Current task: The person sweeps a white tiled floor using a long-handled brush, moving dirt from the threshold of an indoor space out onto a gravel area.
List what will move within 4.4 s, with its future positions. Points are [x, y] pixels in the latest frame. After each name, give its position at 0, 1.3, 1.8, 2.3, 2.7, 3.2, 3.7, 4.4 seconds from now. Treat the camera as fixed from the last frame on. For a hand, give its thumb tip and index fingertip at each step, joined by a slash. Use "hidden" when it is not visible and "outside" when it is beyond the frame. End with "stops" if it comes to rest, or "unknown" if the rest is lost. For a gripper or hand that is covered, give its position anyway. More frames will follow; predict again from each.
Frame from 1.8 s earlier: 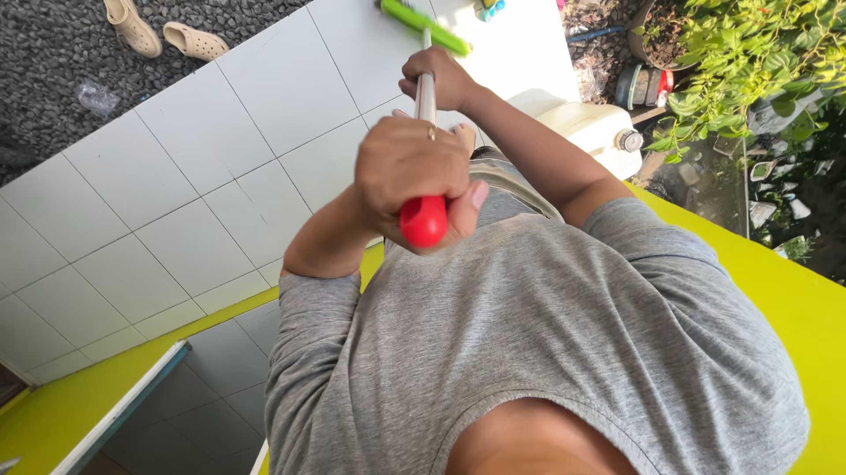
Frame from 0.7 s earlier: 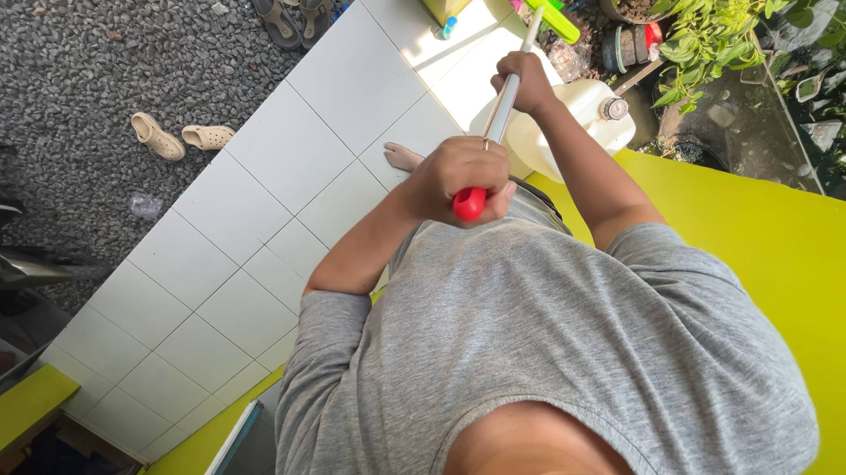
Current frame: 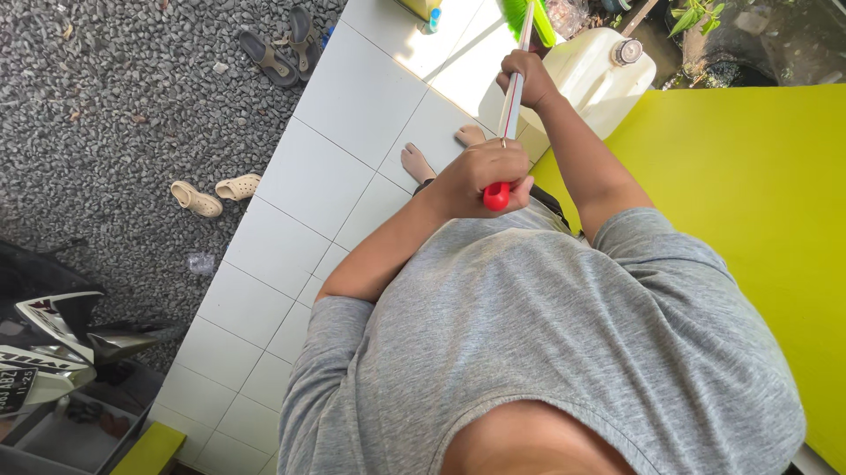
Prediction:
green broom with white red-tipped handle: [513, 92] [461, 156] [475, 144] [424, 202] [379, 266] [395, 243] [326, 241] [342, 229]
left hand: [524, 183]/[508, 184] [457, 253]/[434, 251] [463, 272]/[445, 276] [406, 300]/[384, 306] [301, 390]/[279, 387] [360, 315]/[335, 320] [336, 392]/[315, 389] [267, 235]/[258, 251]
right hand: [499, 77]/[509, 79] [458, 128]/[470, 133] [475, 103]/[485, 102] [422, 176]/[433, 174] [391, 219]/[406, 223] [405, 204]/[417, 208] [340, 191]/[349, 196] [375, 206]/[383, 214]

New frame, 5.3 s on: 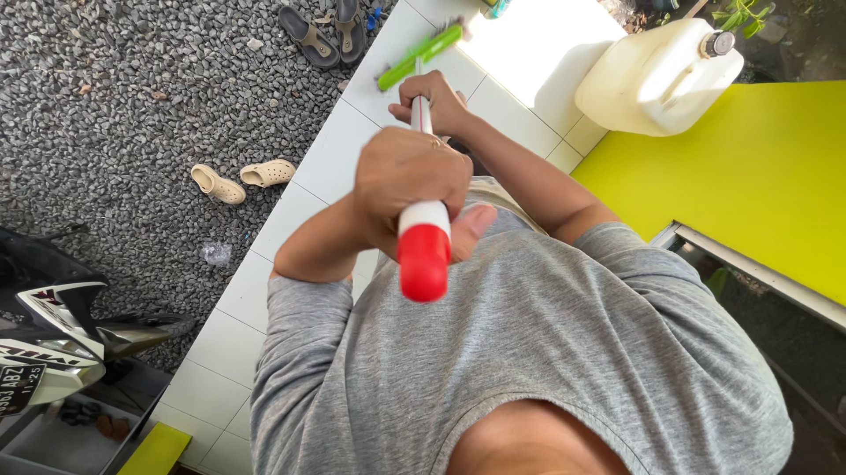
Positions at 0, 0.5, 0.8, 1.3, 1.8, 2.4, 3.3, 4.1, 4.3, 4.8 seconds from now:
green broom with white red-tipped handle: [422, 113] [442, 13] outside outside outside outside outside outside outside outside
left hand: [473, 214]/[430, 215] [509, 71]/[492, 59] [458, 4]/outside outside outside outside outside outside outside outside
right hand: [395, 109]/[415, 109] [413, 18]/[428, 23] outside outside unknown

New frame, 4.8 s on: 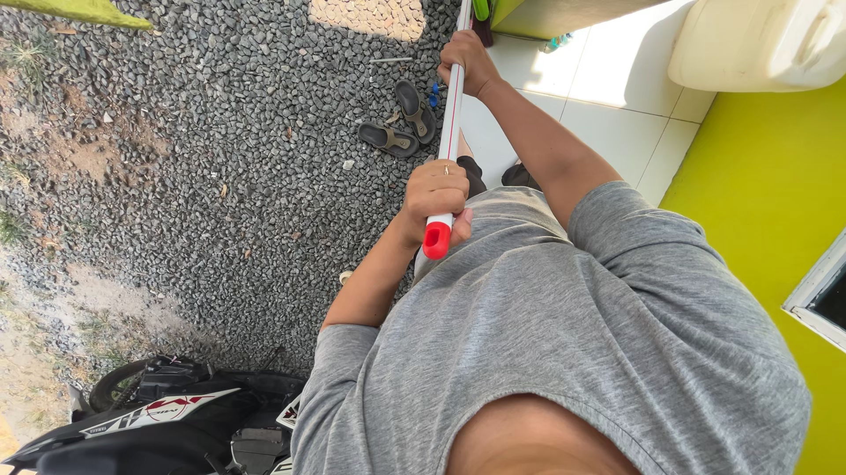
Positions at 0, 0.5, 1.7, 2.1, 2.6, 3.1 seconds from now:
green broom with white red-tipped handle: [455, 90] [442, 101] [494, 134] [606, 162] [777, 190] [820, 107]
left hand: [468, 215]/[448, 210] [466, 262]/[432, 261] [567, 266]/[542, 266] [731, 234]/[711, 239] outside outside
right hand: [445, 66]/[457, 68] [427, 66]/[442, 68] [461, 107]/[474, 106] [547, 160]/[554, 154] [679, 132]/[689, 143] [712, 66]/[717, 74]

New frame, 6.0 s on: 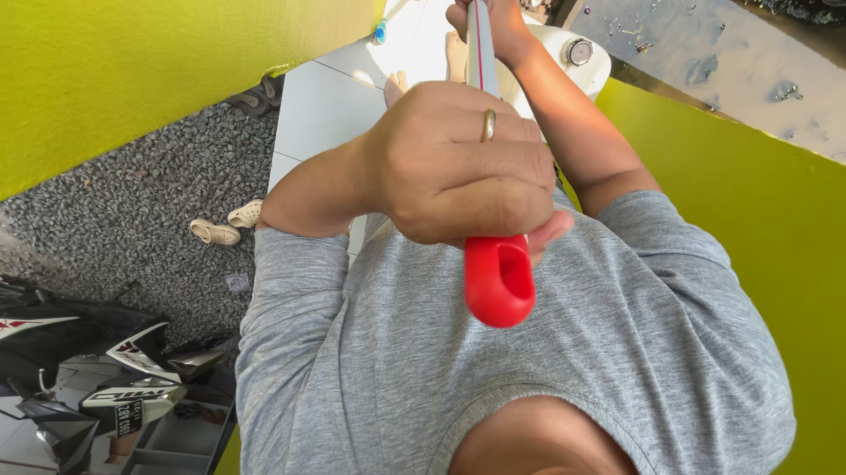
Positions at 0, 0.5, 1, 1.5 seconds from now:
green broom with white red-tipped handle: [480, 40] [427, 69] [427, 124] [419, 191]
left hand: [551, 185]/[531, 194] [397, 150]/[373, 144] [376, 238]/[356, 245] [396, 306]/[372, 316]
right hand: [454, 9]/[474, 16] [442, 50]/[442, 49] [435, 77]/[441, 81] [421, 142]/[430, 146]

